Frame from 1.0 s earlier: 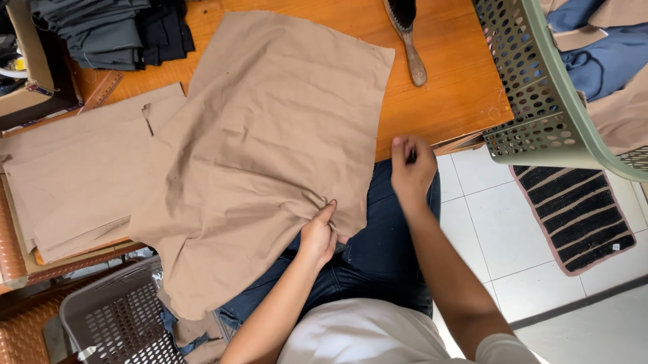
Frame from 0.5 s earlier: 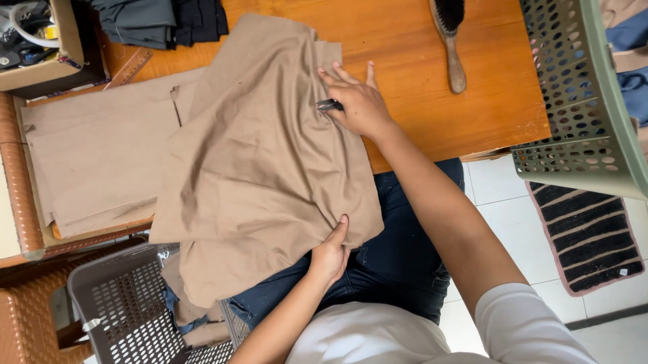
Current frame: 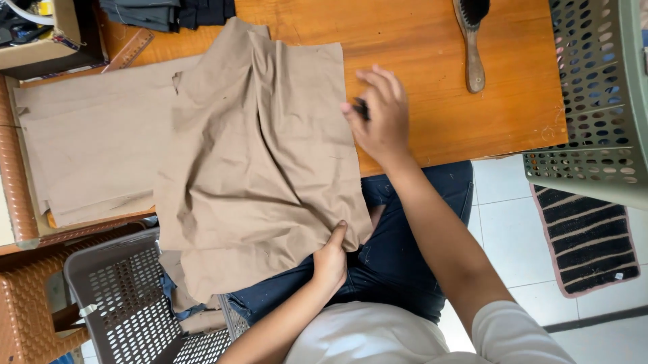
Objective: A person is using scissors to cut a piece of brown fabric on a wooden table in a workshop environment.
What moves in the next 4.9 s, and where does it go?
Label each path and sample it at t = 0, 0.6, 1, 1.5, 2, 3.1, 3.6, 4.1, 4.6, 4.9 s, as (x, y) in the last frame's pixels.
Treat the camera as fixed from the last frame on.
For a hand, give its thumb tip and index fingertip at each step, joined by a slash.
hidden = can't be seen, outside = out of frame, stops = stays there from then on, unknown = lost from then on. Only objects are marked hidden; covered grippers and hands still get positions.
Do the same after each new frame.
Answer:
brown fabric piece: (263, 165) (271, 153) (276, 151) stops
small black thread snips: (361, 108) (373, 228) (374, 222) stops
left hand: (344, 221)/(330, 213) (366, 207)/(363, 221) (376, 208)/(371, 224) (376, 206)/(369, 218) (371, 199)/(364, 212) (372, 200)/(367, 214) (377, 210)/(372, 226) stops
right hand: (345, 110)/(358, 103) (381, 215)/(368, 233) (378, 210)/(366, 228) stops

